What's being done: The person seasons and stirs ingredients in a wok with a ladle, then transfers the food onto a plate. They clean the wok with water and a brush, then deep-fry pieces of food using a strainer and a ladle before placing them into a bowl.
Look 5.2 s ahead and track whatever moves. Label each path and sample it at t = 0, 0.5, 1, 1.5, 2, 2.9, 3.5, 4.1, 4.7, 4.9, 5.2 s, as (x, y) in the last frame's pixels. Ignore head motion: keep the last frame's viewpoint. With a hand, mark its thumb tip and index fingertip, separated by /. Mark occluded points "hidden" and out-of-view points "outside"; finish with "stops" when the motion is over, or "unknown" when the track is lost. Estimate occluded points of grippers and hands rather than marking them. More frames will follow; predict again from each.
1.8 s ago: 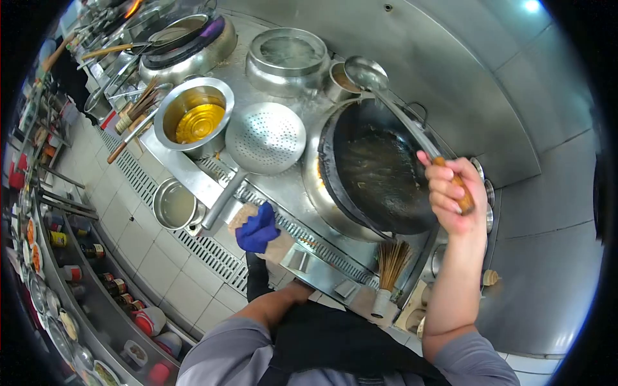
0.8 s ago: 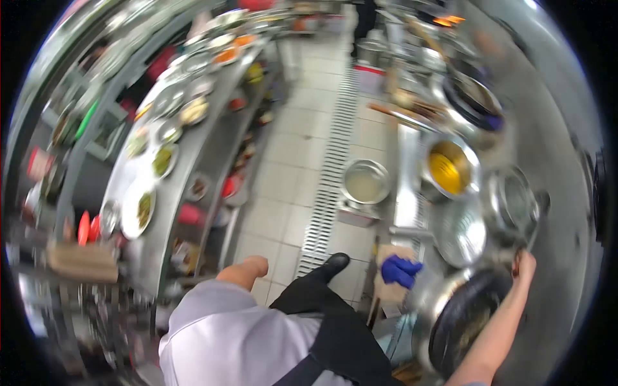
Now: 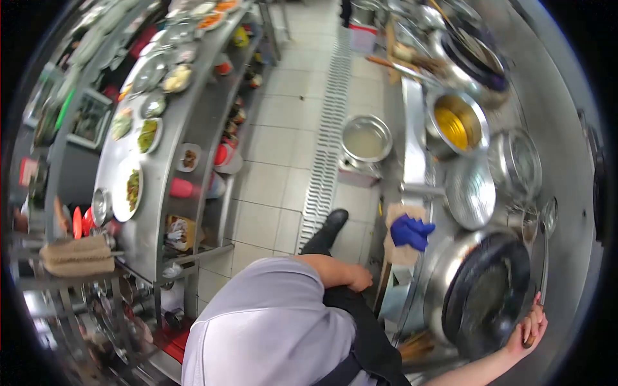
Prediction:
steel ladle with wooden grip: (546, 256) (482, 342) (532, 300) (473, 345) (476, 329) (487, 278) (496, 270) (466, 247) (485, 236) (486, 232) (512, 211)
bamboo wok brush: (415, 347) (415, 347) (415, 347) (415, 347) (415, 347) (505, 337) (494, 291) (511, 306) (519, 306) (538, 325) (502, 314)
left hand: (355, 287)/(357, 284) (351, 300)/(356, 298) (342, 267)/(343, 263) (373, 298)/(373, 300) (399, 326)/(392, 328) (484, 265)/(490, 257) (488, 260)/(500, 257) (441, 224)/(438, 212) (429, 240)/(422, 237) (432, 242)/(425, 238) (459, 224)/(461, 216)
right hand: (542, 313)/(538, 294) (459, 385)/(460, 378) (498, 345)/(504, 337) outside/(433, 385) (445, 359)/(444, 354) (479, 370)/(496, 362) (489, 320)/(498, 310) (493, 339)/(506, 334) (501, 341)/(517, 332) (504, 338)/(521, 334) (488, 349)/(501, 338)

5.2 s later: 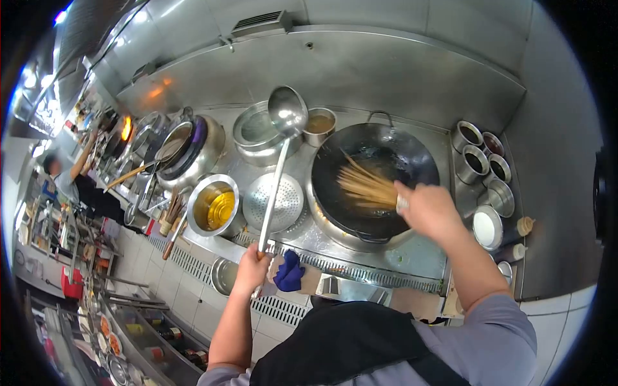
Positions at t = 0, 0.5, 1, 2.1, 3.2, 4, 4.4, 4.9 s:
steel ladle with wooden grip: (278, 174) (274, 232) (270, 233) (267, 240) stops
black wok: (375, 179) (375, 179) (375, 179) (375, 181) (377, 193) (366, 140) (356, 175) (374, 181)
bamboo wok brush: (372, 188) (347, 207) (363, 151) (370, 151) (442, 250) (459, 279) (445, 262) (433, 267)
left hand: (267, 254)/(262, 250) (261, 285)/(255, 282) (261, 289)/(254, 280) (362, 253)/(369, 234) (381, 268)/(368, 266) (363, 190)/(346, 191) (387, 229)/(370, 230) (381, 260)/(376, 244)
right hand: (402, 211)/(396, 189) (373, 196)/(371, 192) (372, 174)/(374, 177) (381, 172)/(383, 173) (471, 279)/(464, 251) (477, 308)/(477, 284) (450, 291)/(454, 270) (422, 297)/(427, 274)

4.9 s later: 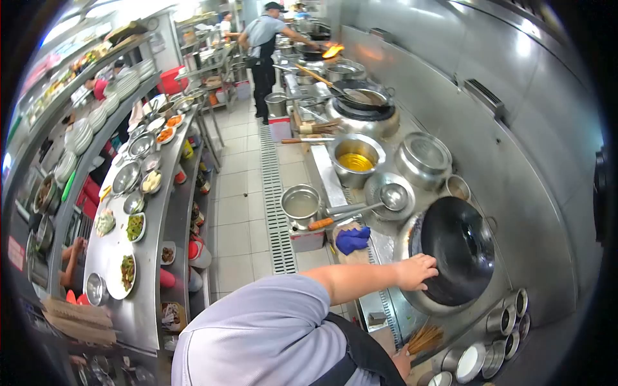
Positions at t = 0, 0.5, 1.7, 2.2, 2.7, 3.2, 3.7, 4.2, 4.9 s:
black wok: (458, 249) (449, 245) (449, 245) (455, 250) (463, 222) (462, 222) (448, 247) (452, 242) (457, 238)
green long-neck gas lighter: (70, 185) (70, 185) (429, 306) (488, 350) (462, 272) (493, 282) (526, 293) (436, 232) (66, 178)
left hand: (422, 286)/(431, 273) (172, 185)/(171, 179) (368, 284)/(382, 273) (428, 287)/(422, 279) (445, 231)/(427, 230) (447, 232)/(430, 230) (432, 279)/(426, 274) (418, 261)/(415, 257) (63, 193)/(58, 184)
right hand: (393, 354)/(413, 343) (348, 303)/(364, 284) (410, 306)/(406, 304) (481, 356)/(483, 353) (465, 285)/(465, 286) (453, 268)/(453, 268) (522, 301)/(527, 298) (425, 260)/(431, 248) (242, 247)/(244, 238)

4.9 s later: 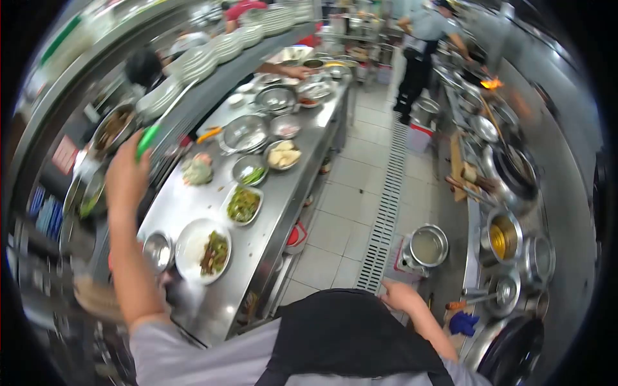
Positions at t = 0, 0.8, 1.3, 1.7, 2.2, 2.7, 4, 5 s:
wire strainer with wooden handle: (505, 145) (505, 145) (505, 145) (505, 145) (505, 145) (505, 145) (502, 125) (502, 129)
fine mesh skimmer with metal handle: (512, 162) (512, 162) (512, 162) (512, 162) (512, 162) (512, 164) (544, 152) (516, 158)
left hand: (146, 150)/(140, 131) (260, 86)/(257, 81) (367, 104)/(361, 107) (374, 108)/(371, 110) (419, 92)/(419, 93) (459, 100)/(460, 102) (478, 102)/(482, 105) (483, 110)/(485, 112)
right hand: (380, 296)/(382, 282) (422, 153)/(427, 158) (437, 179)/(445, 183) (433, 174)/(434, 179) (463, 174)/(467, 182) (491, 150)/(501, 155) (513, 138)/(516, 141) (501, 145)/(501, 149)

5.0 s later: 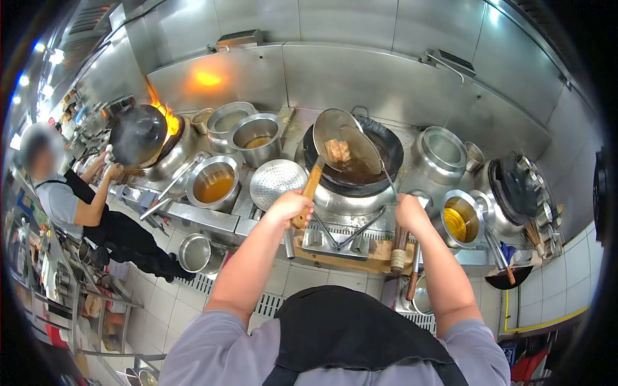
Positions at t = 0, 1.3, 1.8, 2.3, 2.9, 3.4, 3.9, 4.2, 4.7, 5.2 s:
wire strainer with wooden handle: (320, 162) (335, 142) (329, 138) (315, 134) (311, 135) (311, 172) (311, 179) (312, 180) (324, 178) (323, 188)
fine mesh skimmer with metal handle: (369, 159) (384, 163) (380, 166) (387, 151) (419, 141) (408, 139) (374, 135) (388, 127) (392, 147) (397, 140)
left hand: (312, 204)/(312, 198) (291, 178)/(296, 171) (283, 179)/(290, 163) (274, 179)/(281, 161) (268, 196)/(274, 171) (250, 228)/(264, 204) (254, 242)/(266, 217) (256, 242)/(263, 214) (280, 250)/(279, 222) (280, 265)/(273, 244)
right hand: (400, 204)/(398, 202) (429, 206)/(427, 199) (418, 201)/(419, 199) (416, 193)/(416, 190) (449, 205)/(447, 198) (430, 181)/(428, 182) (396, 167)/(398, 170) (412, 160)/(413, 163) (410, 179)/(410, 181) (419, 175)/(419, 179)

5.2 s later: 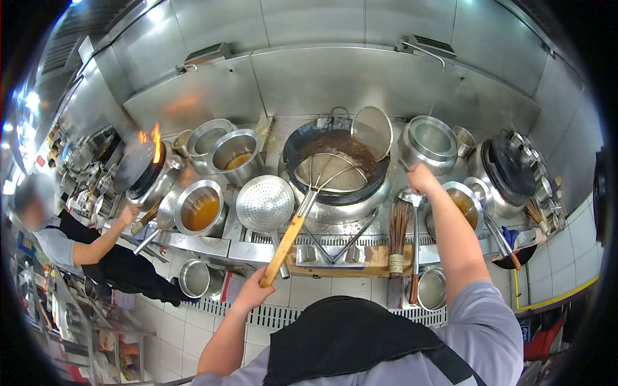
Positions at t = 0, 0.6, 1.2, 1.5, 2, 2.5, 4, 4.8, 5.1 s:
wire strainer with wooden handle: (308, 203) (311, 197) (328, 203) (332, 199) (342, 335) stops
fine mesh skimmer with metal handle: (380, 142) (408, 124) (428, 142) (449, 166) (469, 207) (474, 212) hidden hidden hidden
long metal tongs: (332, 250) (332, 250) (332, 250) (332, 250) (332, 250) (332, 250) hidden outside outside
left hand: (275, 288)/(265, 267) (280, 281)/(271, 274) (304, 289)/(303, 293) (311, 286)/(317, 287) (278, 265)/(300, 272) (283, 321)/(296, 321) outside outside outside
right hand: (408, 175)/(409, 180) (430, 169)/(428, 170) (446, 188)/(446, 189) (457, 214)/(456, 219) (460, 260)/(457, 262) (361, 255)/(354, 263) (350, 311)/(345, 313) outside outside

